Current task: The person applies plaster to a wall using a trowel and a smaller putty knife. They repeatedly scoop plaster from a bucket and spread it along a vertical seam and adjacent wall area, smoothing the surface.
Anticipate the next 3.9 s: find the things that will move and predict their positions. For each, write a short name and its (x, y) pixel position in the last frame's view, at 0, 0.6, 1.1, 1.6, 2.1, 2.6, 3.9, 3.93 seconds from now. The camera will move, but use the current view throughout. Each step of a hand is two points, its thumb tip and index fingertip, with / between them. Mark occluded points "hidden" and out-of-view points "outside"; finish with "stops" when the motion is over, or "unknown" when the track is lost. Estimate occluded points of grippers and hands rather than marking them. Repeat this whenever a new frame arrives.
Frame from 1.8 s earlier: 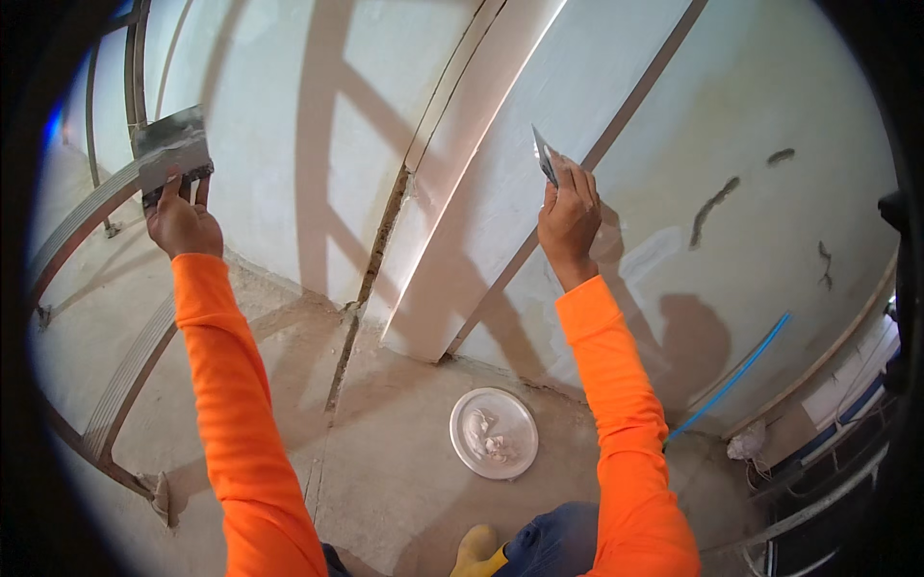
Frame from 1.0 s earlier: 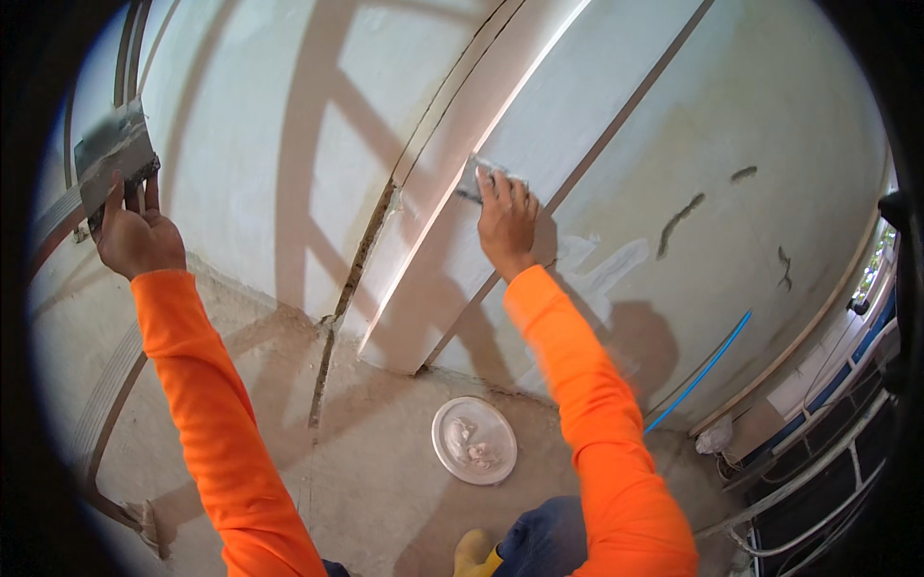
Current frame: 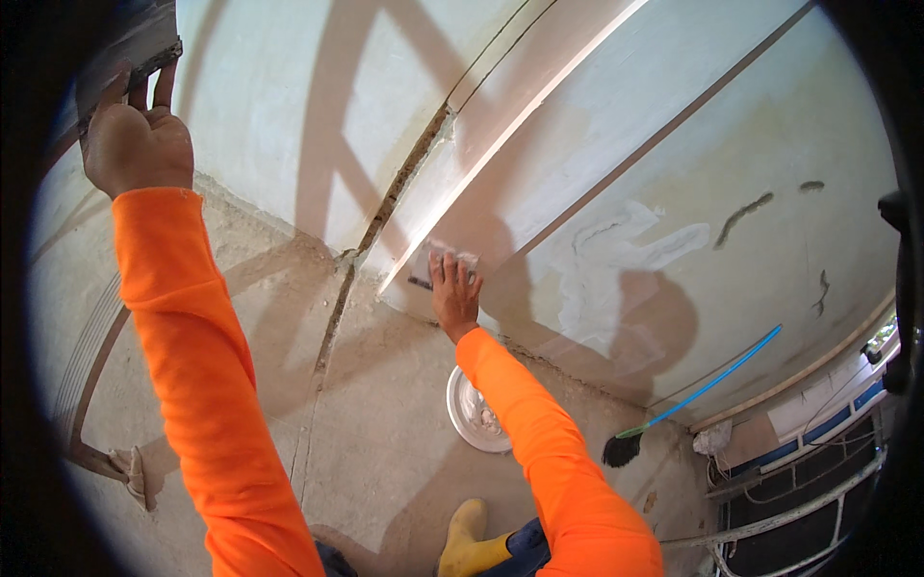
rectangular steel plaster scraper with black grip: (130, 43) (129, 49) (118, 44) (125, 37) (144, 50) (143, 55) (144, 26) (141, 23)
rectangular steel plaster scraper with black grip: (442, 267) (506, 208) (519, 198) (537, 166) (553, 151) (645, 95) (509, 226) (512, 227)
left hand: (128, 88)/(118, 71) (133, 78)/(124, 75) (110, 83)/(106, 73) (124, 107)/(113, 83) (148, 76)/(135, 80) (143, 88)/(133, 81) (131, 69)/(123, 50) (129, 70)/(121, 51)
right hand: (439, 282)/(434, 254) (505, 221)/(493, 187) (526, 201)/(513, 163) (536, 184)/(528, 147) (561, 163)/(533, 166) (662, 110)/(634, 93) (509, 227)/(499, 191) (519, 222)/(510, 185)

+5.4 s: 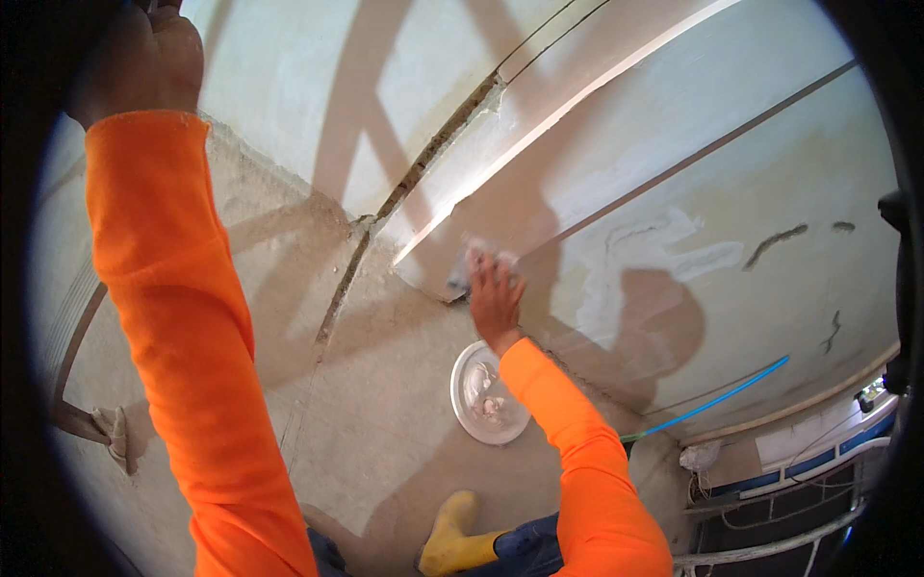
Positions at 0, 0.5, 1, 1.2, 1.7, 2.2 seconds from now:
rectangular steel plaster scraper with black grip: (482, 270) (477, 229) (485, 269) (626, 172) (667, 169) (675, 140)
right hand: (481, 279)/(476, 246) (475, 242)/(476, 210) (483, 283)/(478, 251) (624, 199)/(616, 160) (674, 187)/(676, 149) (670, 171)/(672, 130)

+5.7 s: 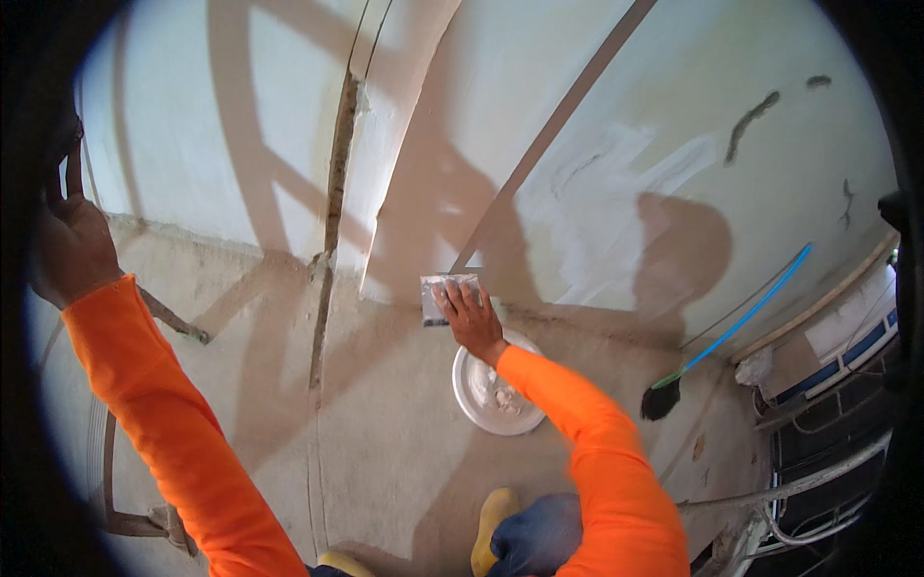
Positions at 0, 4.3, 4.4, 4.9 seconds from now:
rectangular steel plaster scraper with black grip: (449, 299) (447, 241) (435, 271) (451, 290)
right hand: (453, 300)/(436, 276) (452, 256)/(440, 226) (440, 282)/(430, 255) (450, 318)/(449, 299)

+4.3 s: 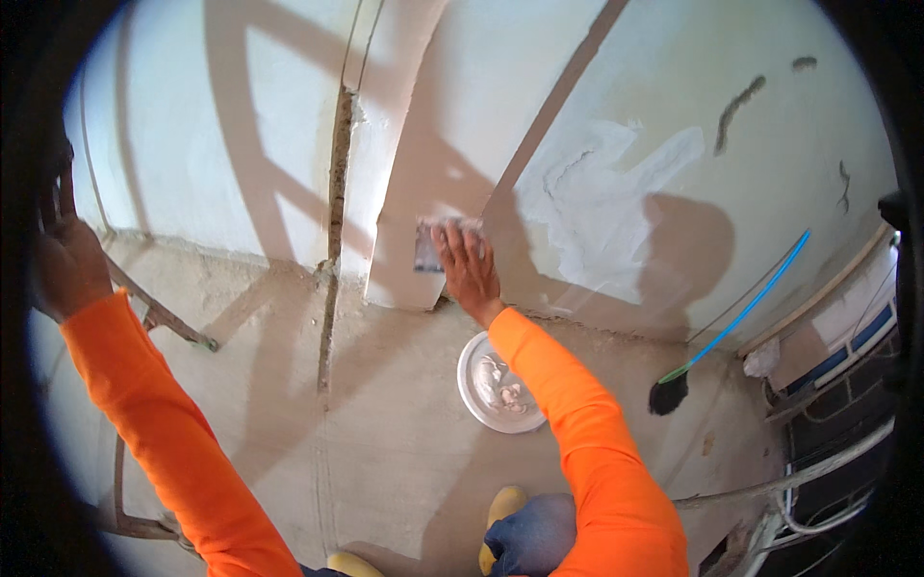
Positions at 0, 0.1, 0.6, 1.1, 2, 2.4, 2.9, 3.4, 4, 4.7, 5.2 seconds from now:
rectangular steel plaster scraper with black grip: hidden (62, 140) (259, 190) (428, 327) (241, 145) (140, 117) (194, 162) (140, 89) hidden hidden hidden
rectangular steel plaster scraper with black grip: (446, 244) (436, 274) (451, 290) (487, 320) (597, 172) (605, 52) (487, 268) (478, 177) outside (409, 152) (363, 279)
right hand: (452, 258)/(439, 229) (441, 284)/(430, 258) (451, 317)/(450, 298) (492, 332)/(476, 316) (600, 190)/(604, 188) (611, 54)/(630, 54) (487, 264)/(499, 255) (493, 171)/(495, 154) outside (407, 142)/(417, 103) (364, 268)/(372, 235)

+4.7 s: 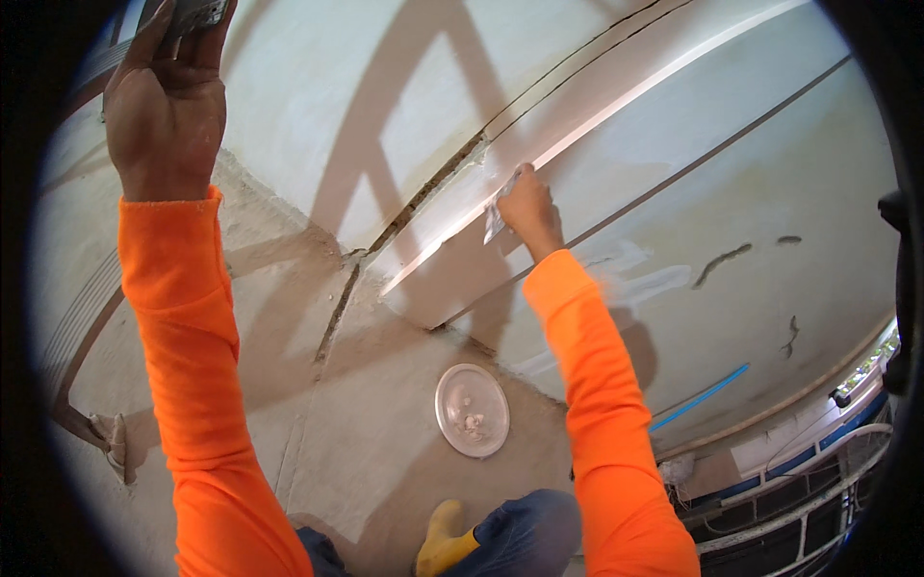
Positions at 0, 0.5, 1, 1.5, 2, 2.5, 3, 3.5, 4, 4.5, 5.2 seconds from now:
rectangular steel plaster scraper with black grip: (198, 12) outside (441, 183) (307, 155) (402, 236) (418, 246) outside (227, 10) outside (206, 2) (222, 4)
rectangular steel plaster scraper with black grip: (501, 206) (402, 281) (538, 172) (399, 386) (452, 296) (594, 266) (709, 96) (689, 90) (597, 162) (700, 100) (713, 75)
left hand: (153, 32)/(171, 3) (186, 32)/(215, 3) (409, 187)/(418, 186) (306, 179)/(305, 164) (390, 260)/(400, 243) (395, 246)/(416, 230) (296, 37)/(277, 13) (236, 51)/(214, 28) (203, 33)/(186, 9) (209, 49)/(188, 24) (224, 57)/(201, 28)
right hand: (505, 199)/(523, 173) (408, 273)/(424, 249) (538, 201)/(535, 197) (408, 380)/(407, 377) (464, 304)/(454, 295) (607, 278)/(598, 260) (705, 118)/(709, 94) (695, 112)/(699, 90) (598, 179)/(598, 151) (696, 121)/(696, 87) (716, 107)/(716, 75)

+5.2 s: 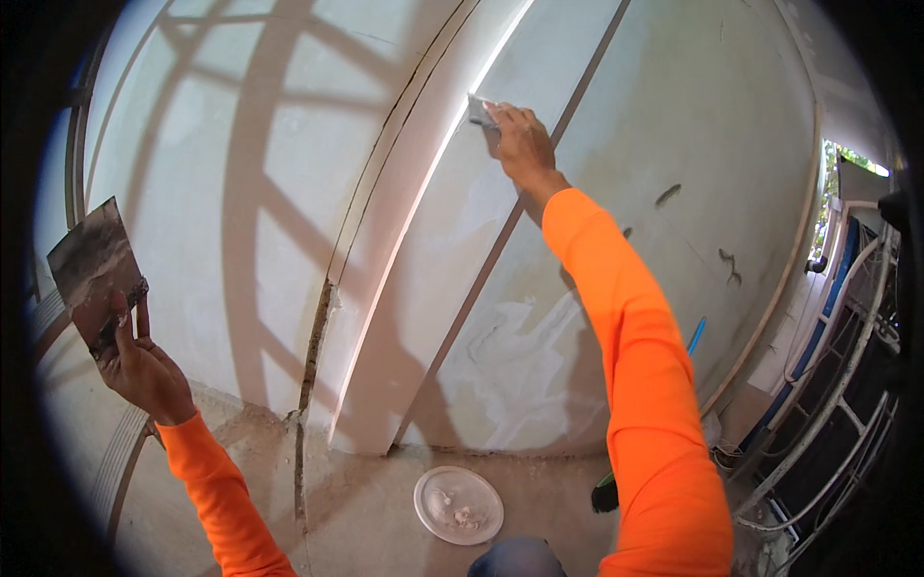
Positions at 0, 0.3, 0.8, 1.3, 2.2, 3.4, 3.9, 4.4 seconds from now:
rectangular steel plaster scraper with black grip: (98, 274) (91, 272) (94, 268) (98, 272) (94, 253) (95, 257) (177, 269) (275, 282)
rectangular steel plaster scraper with black grip: (485, 115) (458, 215) (443, 258) (468, 170) (397, 338) (409, 377) (470, 497) (461, 497)
left hand: (116, 316)/(94, 294) (111, 312)/(90, 289) (117, 309)/(94, 288) (119, 313)/(93, 290) (112, 305)/(86, 283) (110, 296)/(98, 275) unknown
right hand: (502, 142)/(487, 113) (467, 230)/(452, 204) (448, 268)/(432, 234) (482, 190)/(476, 158) (403, 351)/(388, 322) (417, 387)/(402, 367) (482, 496)/(472, 493) (474, 491)/(463, 494)

